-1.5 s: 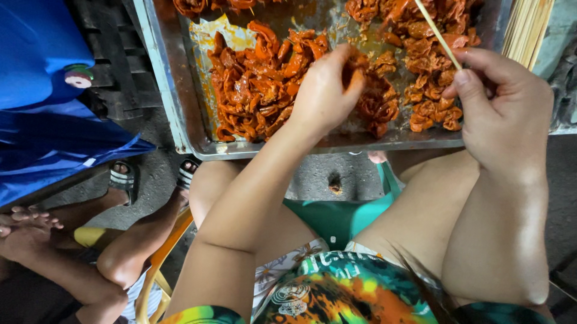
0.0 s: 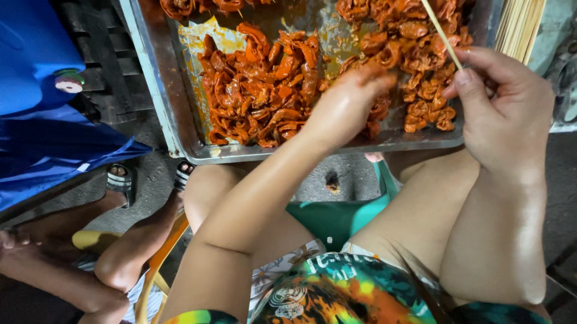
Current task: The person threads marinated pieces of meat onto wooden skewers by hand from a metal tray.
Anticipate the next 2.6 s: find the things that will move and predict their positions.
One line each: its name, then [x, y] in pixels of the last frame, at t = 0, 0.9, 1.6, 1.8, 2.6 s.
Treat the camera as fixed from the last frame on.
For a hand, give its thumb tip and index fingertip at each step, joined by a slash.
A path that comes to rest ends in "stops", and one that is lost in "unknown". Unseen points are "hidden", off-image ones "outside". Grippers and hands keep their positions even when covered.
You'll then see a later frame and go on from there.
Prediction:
wooden skewer: [443, 36] [398, 61] [394, 77] stops
small clump of orange marinated meat: [375, 92] [345, 57] [355, 64] [355, 60] [346, 52]
left hand: [369, 96]/[392, 65] [328, 32]/[339, 10] [344, 52]/[348, 12] [344, 61]/[342, 15] [320, 35]/[329, 22]
right hand: [458, 71]/[458, 52] [440, 98]/[435, 80] [422, 102]/[416, 85] [420, 102]/[416, 85] [416, 104]/[410, 86]

